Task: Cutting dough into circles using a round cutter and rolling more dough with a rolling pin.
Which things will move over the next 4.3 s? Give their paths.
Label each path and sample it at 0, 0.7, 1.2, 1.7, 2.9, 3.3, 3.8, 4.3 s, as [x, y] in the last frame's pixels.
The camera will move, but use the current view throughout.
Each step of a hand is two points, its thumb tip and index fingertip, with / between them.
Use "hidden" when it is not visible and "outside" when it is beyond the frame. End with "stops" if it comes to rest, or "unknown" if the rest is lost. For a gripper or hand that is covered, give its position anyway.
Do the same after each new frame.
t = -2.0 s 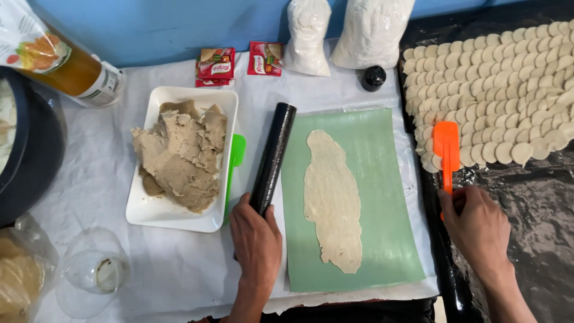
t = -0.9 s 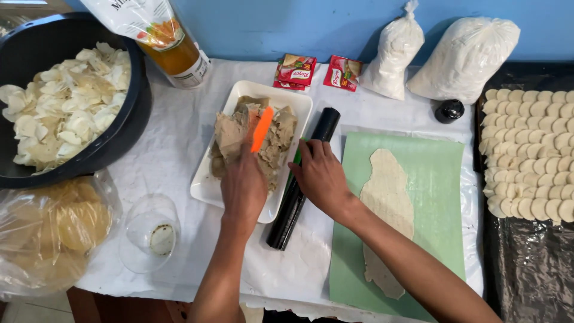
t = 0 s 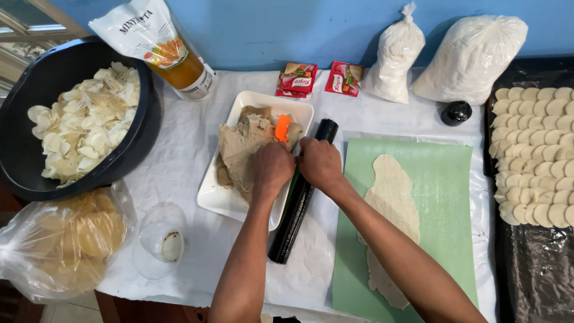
orange plastic spatula: [281, 138] [289, 161] [388, 185] [408, 205] [364, 191] [370, 213] [370, 215] [375, 204]
small lump of dough: [293, 133] [301, 138] [411, 170] hidden [399, 181] [399, 181] [401, 182] [404, 185]
left hand: [288, 154]/[284, 157] [289, 157]/[291, 177] [385, 198]/[381, 195] [406, 248]/[401, 204] [369, 220]/[360, 188] [371, 235]/[368, 215] [368, 236]/[366, 215] [371, 232]/[372, 200]
right hand: [298, 159]/[304, 153] [320, 150]/[314, 139] [464, 166]/[482, 137] [443, 164]/[459, 155] [441, 169]/[458, 160] stops

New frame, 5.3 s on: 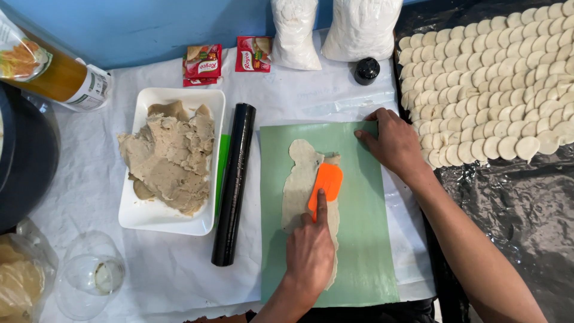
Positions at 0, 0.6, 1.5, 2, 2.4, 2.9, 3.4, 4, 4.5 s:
orange plastic spatula: [322, 199] [186, 177] stops
black rolling pin: [234, 183] [234, 183] [305, 181] [309, 178] [305, 165] [301, 154] [308, 172] [313, 196] [311, 169]
small lump of dough: [330, 161] [319, 171] [319, 171] [319, 171] [319, 171] [319, 171] hidden hidden hidden
left hand: [321, 238]/[315, 191] [194, 201]/[178, 178] [267, 209]/[268, 181] [303, 194]/[276, 162] [290, 152]/[258, 129] [299, 169]/[285, 145] [306, 189]/[295, 161] [312, 232]/[307, 199] [292, 152]/[270, 130]
right hand: [358, 135]/[372, 122] [356, 135]/[370, 123] [396, 106]/[399, 97] [327, 149]/[323, 118] [313, 115]/[319, 82] [328, 79]/[328, 86] [322, 135]/[331, 118] [349, 196]/[351, 156] [325, 135]/[329, 102]

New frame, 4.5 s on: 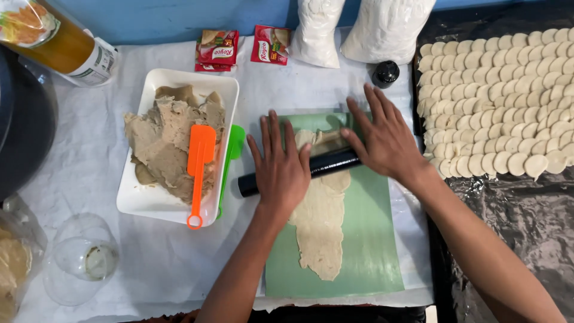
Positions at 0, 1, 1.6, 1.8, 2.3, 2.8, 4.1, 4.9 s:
black rolling pin: [325, 164] [329, 170] [332, 183] [337, 196] [333, 178] [339, 208] [337, 220] [322, 138]
left hand: [309, 146]/[287, 121] [319, 163]/[291, 134] [324, 191]/[300, 158] [319, 223]/[308, 190] [316, 153]/[292, 121] [326, 221]/[305, 186] [319, 228]/[299, 192] [299, 158]/[300, 130]
right hand: [345, 131]/[351, 97] [357, 152]/[366, 120] [369, 180]/[377, 142] [377, 216]/[384, 179] [360, 146]/[373, 112] [373, 214]/[385, 177] [367, 230]/[382, 190] [348, 127]/[353, 100]

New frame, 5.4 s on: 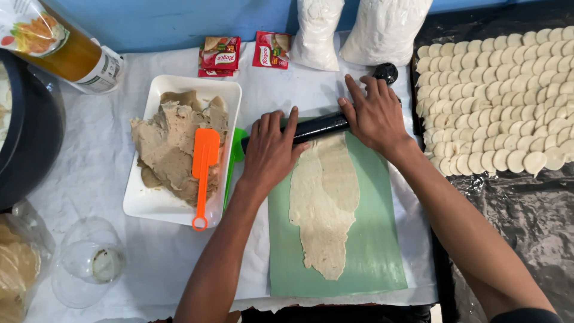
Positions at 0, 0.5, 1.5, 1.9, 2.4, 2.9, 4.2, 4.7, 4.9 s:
black rolling pin: [320, 127] [325, 134] [323, 131] [327, 149] [326, 145] [333, 153] [342, 184] [343, 180] [346, 178]
left hand: [308, 143]/[293, 107] [308, 155]/[303, 128] [303, 117]/[285, 92] [315, 167]/[297, 135] [310, 138]/[291, 109] [313, 129]/[292, 102] [321, 170]/[303, 140] [327, 163]/[300, 130] [328, 164]/[304, 130]
right hand: [341, 102]/[348, 76] [350, 103]/[357, 89] [349, 100]/[354, 73] [357, 148]/[364, 113] [355, 123]/[358, 92] [347, 119]/[351, 89] [361, 167]/[370, 132] [367, 152]/[381, 119] [363, 141]/[380, 108]

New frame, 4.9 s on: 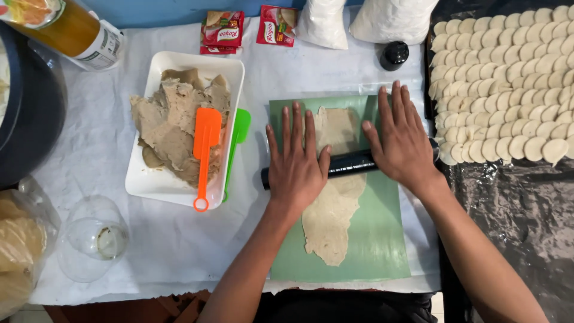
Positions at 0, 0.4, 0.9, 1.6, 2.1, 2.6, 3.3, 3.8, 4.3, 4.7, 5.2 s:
orange plastic spatula: [205, 149] [205, 149] [205, 149] [205, 149] [205, 149] [200, 162] [153, 164] [152, 169] [132, 153] [162, 154] [186, 176]
black rolling pin: [349, 164] [351, 197] [331, 187] [330, 157] [331, 186] [336, 204] stops
green plastic mat: [336, 187] [336, 187] [332, 187] [324, 166] stops
left hand: [330, 149]/[305, 113] [330, 228]/[321, 193] [293, 206]/[298, 179] [312, 147]/[292, 118] [309, 197]/[292, 162] [208, 193]/[186, 177] [150, 196]/[148, 187] [142, 191]/[139, 191] [130, 170]/[127, 181] [162, 166]/[156, 179] [170, 198]/[164, 189]
right hand: [368, 125]/[387, 90] [382, 213]/[390, 178] [360, 289]/[357, 251] [356, 129]/[365, 98] [362, 201]/[375, 164] [359, 216]/[373, 183] [348, 205]/[360, 174] [283, 242]/[281, 220] [204, 243]/[235, 192] [202, 238]/[233, 187] [204, 237]/[233, 186]

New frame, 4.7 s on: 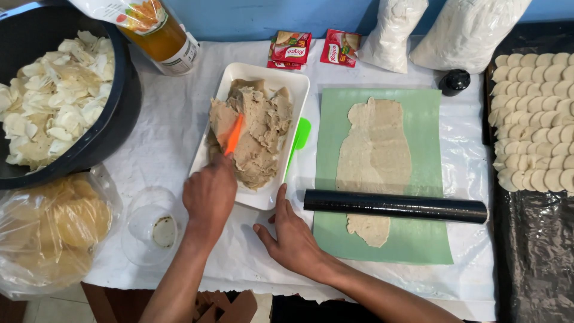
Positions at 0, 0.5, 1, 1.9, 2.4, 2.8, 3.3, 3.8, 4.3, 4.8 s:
orange plastic spatula: [231, 148] [247, 170] [252, 169] [241, 139] [233, 145] [246, 152] [265, 163] [265, 161] [274, 160] [276, 162]
white rectangular tray of dough: [251, 135] [251, 135] [251, 135] [251, 135] [251, 135] [251, 135] [272, 133] [276, 136] [271, 132] [271, 134]
left hand: [230, 157]/[222, 169] [231, 188]/[227, 179] [244, 192]/[246, 163] [234, 166]/[233, 142] [223, 161]/[221, 156] [242, 154]/[239, 161] [260, 165]/[252, 177] [252, 170]/[250, 166] [272, 157]/[269, 154] [272, 162]/[271, 160]
right hand: [257, 230]/[288, 186] [258, 229]/[287, 185] [259, 231]/[287, 185] [258, 231]/[286, 184] [259, 231]/[286, 185] [260, 229]/[287, 187] [258, 224]/[282, 189] [269, 205]/[298, 175] stops

